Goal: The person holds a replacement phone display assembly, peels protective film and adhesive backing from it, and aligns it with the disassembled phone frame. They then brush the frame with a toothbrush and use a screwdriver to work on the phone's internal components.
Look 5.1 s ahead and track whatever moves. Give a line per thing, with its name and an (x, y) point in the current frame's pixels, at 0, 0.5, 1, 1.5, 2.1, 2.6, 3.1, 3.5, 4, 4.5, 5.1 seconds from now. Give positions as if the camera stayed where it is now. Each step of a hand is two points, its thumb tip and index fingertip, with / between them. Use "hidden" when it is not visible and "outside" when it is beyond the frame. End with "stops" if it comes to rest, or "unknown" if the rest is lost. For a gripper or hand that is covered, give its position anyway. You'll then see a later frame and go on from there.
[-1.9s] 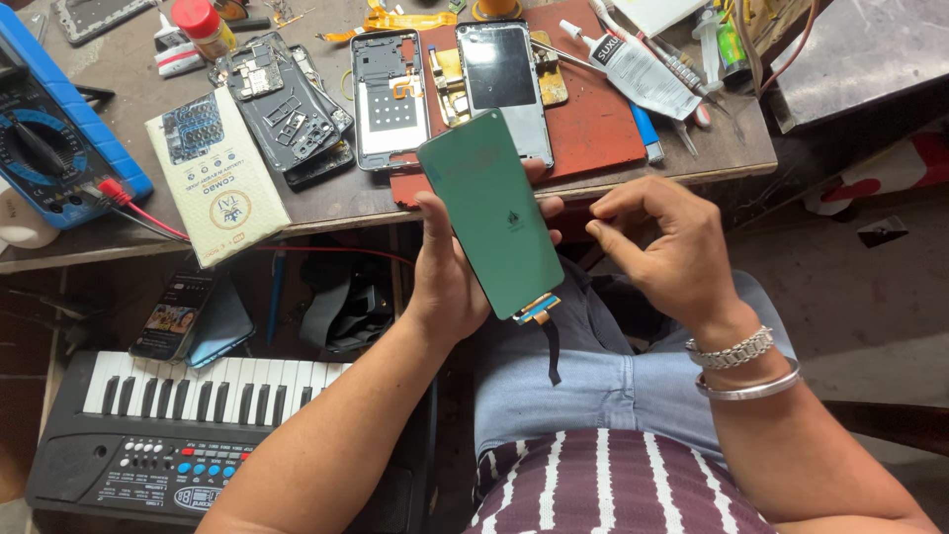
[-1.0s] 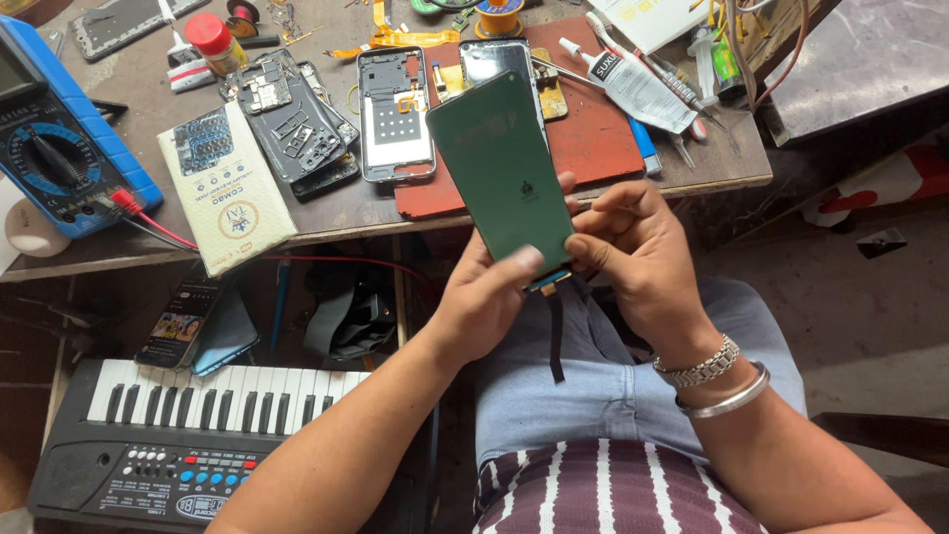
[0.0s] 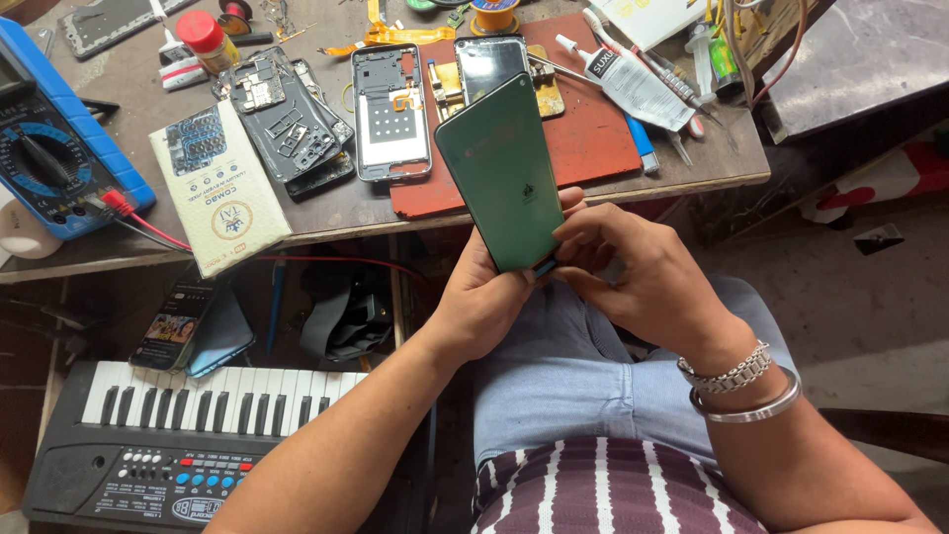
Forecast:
green-backed replacement phone display: (501, 175) (524, 182) (531, 187) (529, 186) (503, 175) (499, 176) (500, 190) (511, 259) (583, 259) (570, 279) (569, 286)
left hand: (532, 278)/(545, 193) (527, 285)/(561, 201) (531, 284)/(564, 203) (530, 286)/(564, 205) (535, 249)/(542, 193) (496, 230)/(544, 188) (514, 258)/(522, 180) (571, 294)/(497, 183) (556, 278)/(554, 238) (527, 231)/(614, 242) (535, 243)/(613, 244)
right hand: (559, 279)/(562, 232) (568, 283)/(557, 241) (567, 280)/(569, 250) (567, 287)/(570, 252) (583, 325)/(581, 277) (608, 271)/(608, 256) (627, 308)/(654, 312) (624, 276)/(580, 268) (662, 210)/(626, 205) (618, 236)/(603, 227) (630, 202)/(631, 185)

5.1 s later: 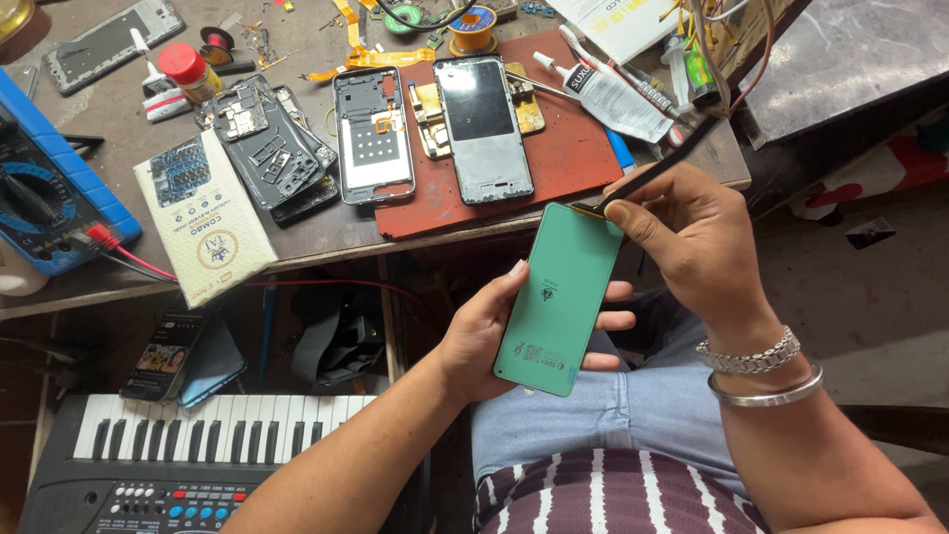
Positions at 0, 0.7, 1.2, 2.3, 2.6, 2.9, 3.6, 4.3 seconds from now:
left hand: (523, 256)/(601, 254) (516, 258)/(573, 246) (520, 262)/(564, 238) (510, 248)/(589, 243) (508, 254)/(583, 252) (508, 256)/(583, 255) (512, 258)/(570, 242) (515, 260)/(565, 234)
right hand: (616, 212)/(616, 195) (559, 330)/(580, 213) (524, 346)/(555, 207) (603, 208)/(597, 198) (587, 230)/(590, 216) (580, 245)/(586, 227) (581, 252)/(580, 239) (581, 252)/(576, 242)

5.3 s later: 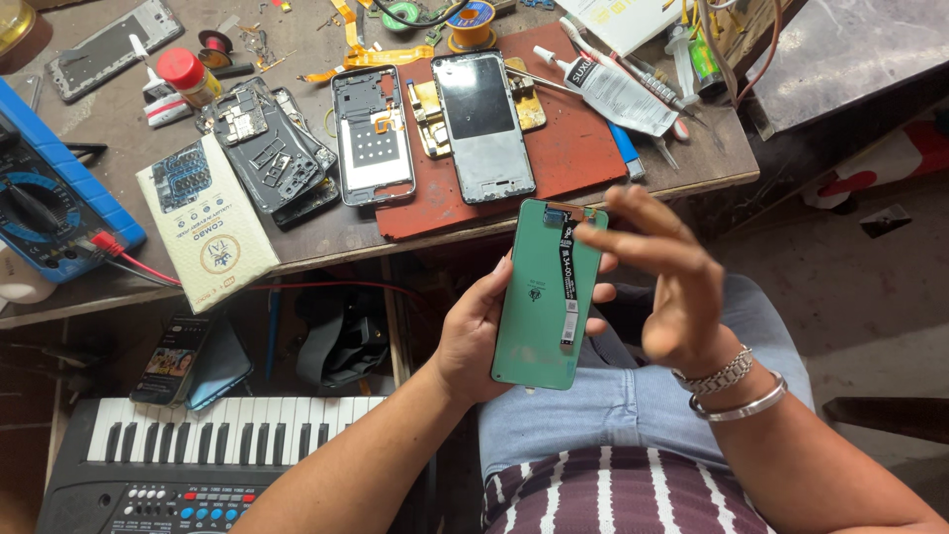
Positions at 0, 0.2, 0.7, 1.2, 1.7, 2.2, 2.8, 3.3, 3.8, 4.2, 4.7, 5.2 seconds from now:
green-backed replacement phone display: (549, 295) (551, 296) (554, 299) (555, 299) (555, 300) (554, 297) (599, 300) (620, 262) (648, 235) (623, 135) (589, 119) (576, 120)
left hand: (503, 255)/(565, 229) (508, 252)/(576, 225) (517, 256)/(574, 228) (514, 255)/(574, 231) (517, 253)/(580, 232) (514, 253)/(580, 234) (485, 235)/(617, 256) (533, 275)/(581, 245) (520, 265)/(551, 236) (424, 189)/(424, 166) (434, 139)/(423, 128) (443, 126)/(440, 124)
right hand: (658, 347)/(619, 234) (667, 315)/(652, 203) (602, 316)/(592, 223) (621, 319)/(599, 233) (639, 299)/(643, 241) (653, 277)/(655, 230) (657, 250)/(653, 204) (669, 305)/(640, 242) (698, 267)/(625, 214) (688, 112)/(584, 98) (634, 84)/(551, 99) (616, 95)/(538, 107)

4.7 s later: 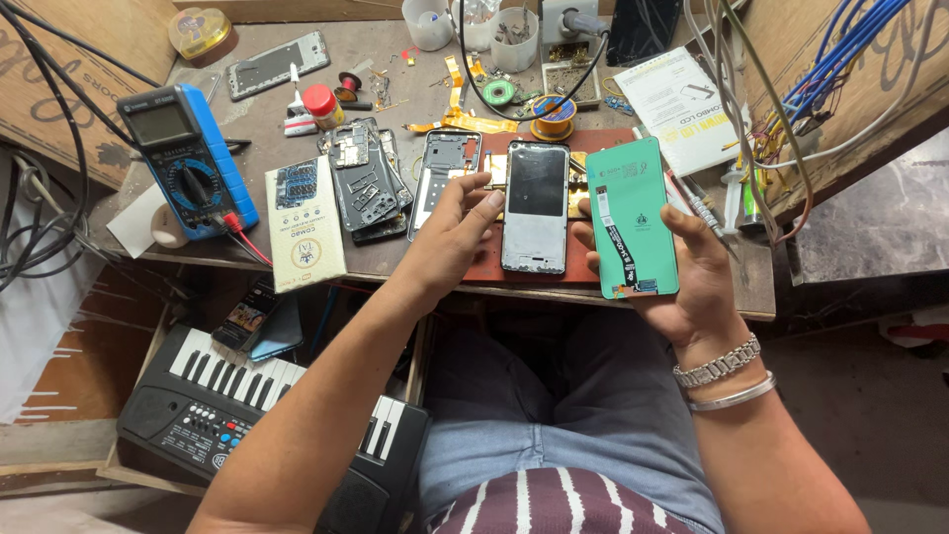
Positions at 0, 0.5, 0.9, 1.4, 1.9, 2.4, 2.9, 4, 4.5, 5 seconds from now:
green-backed replacement phone display: (632, 220) (619, 218) (623, 219) (616, 250) (617, 256) (699, 307) (681, 337) (653, 398) (643, 386) (663, 372)
black and silver phone frame: (535, 206) (535, 206) (533, 201) (501, 247) (480, 272) (498, 262) (499, 295) (504, 306) stops
left hand: (495, 198)/(491, 179) (504, 190)/(507, 180) (493, 181)/(518, 188) (434, 211)/(489, 212) (395, 219)/(493, 207) (439, 227)/(504, 204) (448, 260)/(501, 221) (458, 278)/(497, 227) (456, 287)/(493, 236) (459, 289)/(494, 238)
right hand: (675, 206)/(606, 189) (655, 212)/(593, 193) (668, 219)/(599, 185) (675, 243)/(593, 219) (690, 230)/(579, 216) (767, 312)/(679, 250) (668, 382)/(724, 315) (719, 427)/(622, 336) (693, 426)/(648, 317) (714, 403)/(659, 301)

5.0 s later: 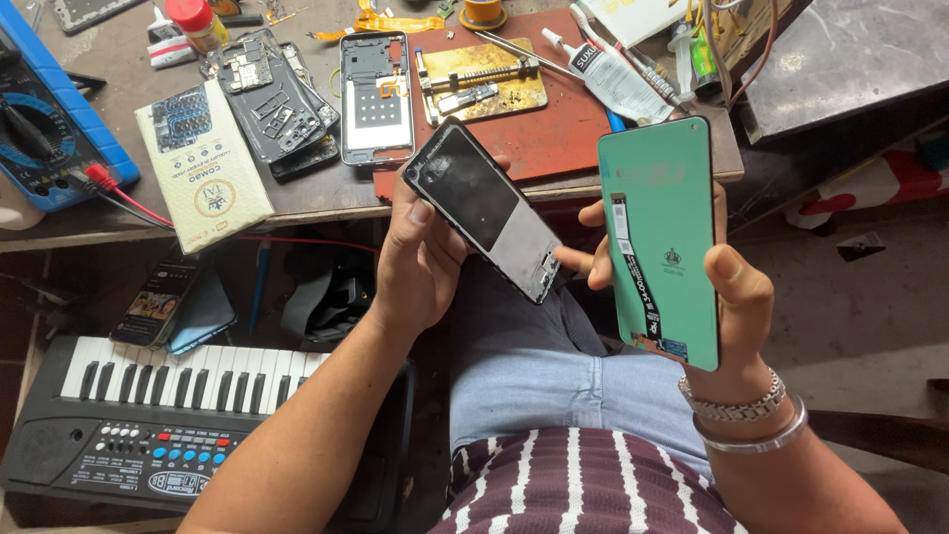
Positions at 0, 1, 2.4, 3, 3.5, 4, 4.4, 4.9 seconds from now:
green-backed replacement phone display: (660, 242) (729, 217) (725, 223) (668, 231) (675, 221) (672, 223) (671, 226) (615, 273)
left hand: (424, 205)/(448, 150) (395, 193)/(455, 145) (398, 181)/(465, 147) (421, 199)/(470, 155) (424, 201)/(467, 153) (424, 204)/(462, 153) (420, 202)/(453, 152) (436, 217)/(452, 151)
right hand: (726, 248)/(639, 175) (761, 243)/(743, 163) (811, 234)/(689, 172) (750, 224)/(628, 205) (758, 216)/(644, 194) (750, 220)/(642, 197) (751, 226)/(643, 193) (646, 279)/(622, 200)

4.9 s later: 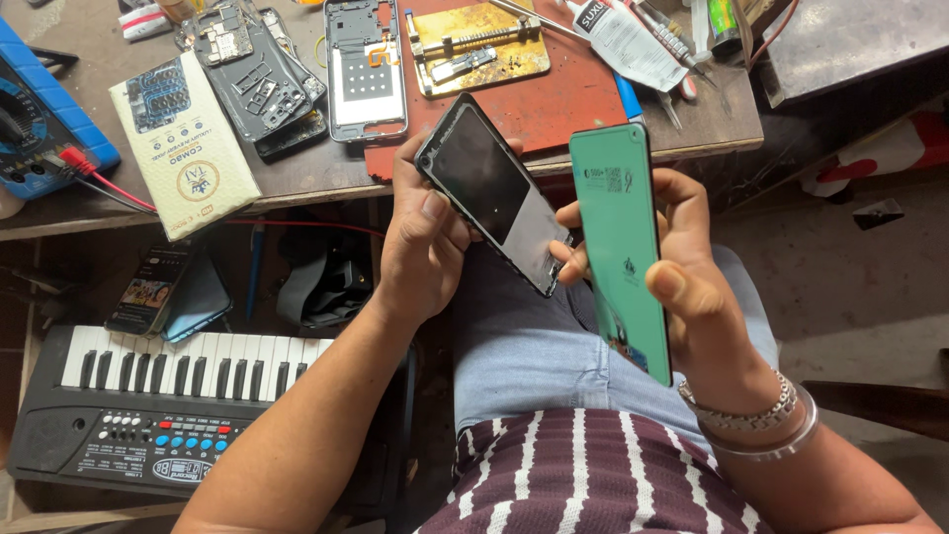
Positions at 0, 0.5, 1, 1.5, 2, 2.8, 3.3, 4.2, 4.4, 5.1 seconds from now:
green-backed replacement phone display: (623, 252) (646, 218) (723, 203) (654, 236) (654, 260) (675, 253) (647, 282) (615, 289) (620, 280) (583, 239)
black and silver phone frame: (492, 196) (496, 201) (486, 197) (484, 195) (484, 196) (485, 195) (492, 202) (506, 215) (504, 213) (512, 210)
left hand: (432, 197)/(449, 124) (434, 194)/(460, 133) (414, 179)/(452, 123) (418, 183)/(446, 128) (415, 181)/(447, 123) (416, 180)/(452, 121) (423, 181)/(455, 128) (449, 190)/(477, 139) (447, 188)/(475, 137) (458, 190)/(473, 137)
right hand: (657, 260)/(631, 173) (694, 225)/(639, 147) (782, 223)/(706, 140) (651, 277)/(703, 175) (674, 298)/(673, 179) (726, 250)/(638, 189) (671, 285)/(615, 211) (613, 298)/(581, 230) (623, 297)/(591, 224) (575, 280)/(584, 181)

